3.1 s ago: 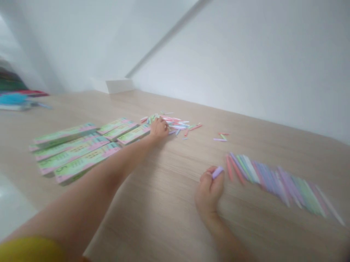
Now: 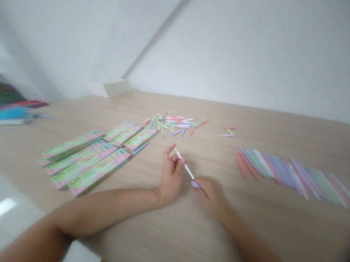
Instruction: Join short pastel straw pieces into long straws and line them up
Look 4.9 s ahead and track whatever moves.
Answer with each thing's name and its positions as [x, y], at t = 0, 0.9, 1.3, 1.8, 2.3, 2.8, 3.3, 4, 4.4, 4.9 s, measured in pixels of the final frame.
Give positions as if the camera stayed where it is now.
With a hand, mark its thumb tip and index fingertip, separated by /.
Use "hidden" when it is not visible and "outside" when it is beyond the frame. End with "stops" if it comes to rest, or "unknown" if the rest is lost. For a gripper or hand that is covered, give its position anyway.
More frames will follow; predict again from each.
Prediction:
purple straw-like barrel: [196, 185] [199, 185] [202, 181] [200, 186] hidden hidden hidden hidden hidden [229, 189]
thin white straw-like insert: [184, 164] [185, 170] [192, 177] [193, 177] [212, 182] [237, 188] [233, 180] [229, 172] [218, 172] [194, 190]
left hand: [185, 159]/[176, 146] [188, 167]/[176, 156] [185, 171]/[193, 177] [189, 168]/[187, 178] [197, 194]/[192, 197] [175, 135]/[177, 131] [176, 133]/[177, 135] [174, 133]/[175, 134] [187, 149]/[189, 153] [193, 183]/[193, 194]
right hand: [194, 183]/[196, 194] [199, 185]/[198, 191] [203, 182]/[200, 186] [201, 188]/[195, 189] [202, 186]/[200, 200] [238, 181]/[229, 196] unknown

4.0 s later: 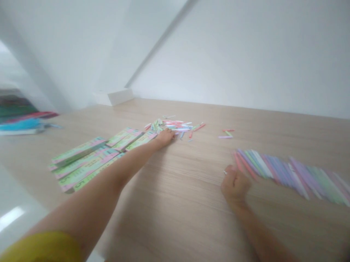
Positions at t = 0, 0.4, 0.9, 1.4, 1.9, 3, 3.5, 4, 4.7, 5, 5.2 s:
purple straw-like barrel: hidden hidden [225, 189] [228, 191] [231, 193] hidden hidden [238, 199] [247, 196] [230, 194] hidden
thin white straw-like insert: [225, 173] [215, 173] [192, 192] [193, 197] [191, 192] hidden hidden hidden [224, 204] [214, 208] [204, 189]
short purple tube piece: hidden hidden [175, 137] [175, 137] [175, 137] [175, 137] [175, 137] [175, 137] [180, 138] [187, 170] [181, 180]
left hand: [173, 137]/[174, 138] [184, 152]/[187, 156] [189, 184]/[189, 195] [190, 188]/[189, 202] [190, 186]/[192, 194] [198, 154]/[191, 127] unknown
right hand: [231, 168]/[225, 175] [222, 168]/[219, 178] [198, 181]/[200, 192] stops

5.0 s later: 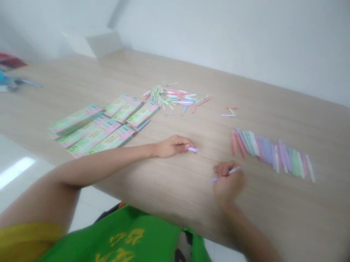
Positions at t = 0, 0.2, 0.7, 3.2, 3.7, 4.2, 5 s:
purple straw-like barrel: [228, 173] hidden hidden [208, 186] [200, 156] [199, 165] [195, 169]
thin white straw-like insert: [213, 181] [205, 164] [191, 170] hidden hidden hidden hidden
short purple tube piece: [192, 150] [186, 157] [184, 166] [197, 181] [182, 155] [185, 160] [181, 166]
left hand: [192, 147]/[195, 152] [186, 154]/[190, 159] [183, 162]/[188, 169] [203, 187]/[205, 185] [190, 156]/[190, 159] [180, 161]/[184, 166] [186, 178]/[181, 164]
right hand: [239, 164]/[225, 175] [210, 160]/[204, 166] [198, 164]/[193, 169] [205, 155]/[190, 170] [218, 165]/[213, 156] [203, 160]/[205, 175] [200, 162]/[201, 170]

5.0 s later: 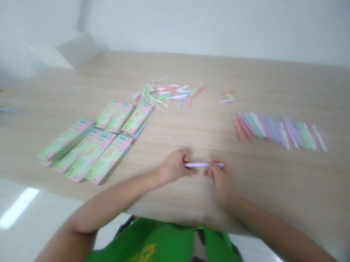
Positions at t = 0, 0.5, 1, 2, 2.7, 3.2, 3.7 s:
purple straw-like barrel: [205, 165] [207, 163] [213, 162] [217, 164] [259, 126] hidden hidden
short purple tube piece: [189, 165] [192, 165] [201, 164] [202, 167] hidden hidden hidden
left hand: [197, 177]/[188, 163] [196, 175]/[191, 159] [200, 168]/[196, 162] [201, 170]/[198, 172] [202, 171]/[197, 147] [158, 126]/[164, 124] [172, 141]/[174, 140]
right hand: [208, 157]/[211, 165] [213, 153]/[216, 164] [214, 154]/[216, 164] [223, 156]/[220, 163] [257, 124]/[254, 139] unknown

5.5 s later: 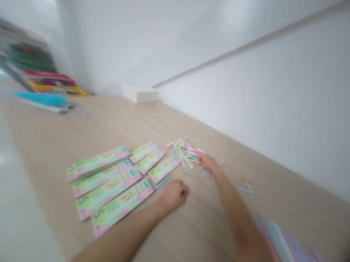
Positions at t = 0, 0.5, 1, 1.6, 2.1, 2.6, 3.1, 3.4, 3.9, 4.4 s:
light green straw-like barrel: hidden hidden hidden [207, 206] [203, 235] [195, 216] [209, 198] [218, 206] [200, 212] [213, 199]
left hand: [185, 194]/[188, 195] [186, 193]/[189, 194] [186, 193]/[190, 193] [187, 191]/[188, 189] [182, 187]/[182, 183] [180, 187]/[185, 178] [187, 187]/[190, 182] [190, 190]/[188, 188] [194, 197]/[193, 198] [191, 174]/[192, 174]
right hand: [199, 163]/[199, 162] [194, 156]/[194, 155] unknown

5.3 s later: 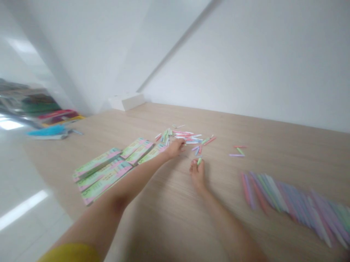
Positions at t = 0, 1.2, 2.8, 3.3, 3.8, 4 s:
light green straw-like barrel: [199, 162] [183, 168] [187, 165] [218, 152] [243, 162] [232, 158]
left hand: [183, 146]/[185, 145] [174, 164]/[178, 168] [175, 168]/[175, 164] [225, 233]/[231, 231] [193, 155]/[191, 156] [186, 151]/[185, 151]
right hand: [195, 160]/[194, 163] [180, 169]/[177, 169] [186, 163]/[183, 170] [219, 150]/[212, 161] [245, 163]/[232, 172] [234, 161]/[224, 169]

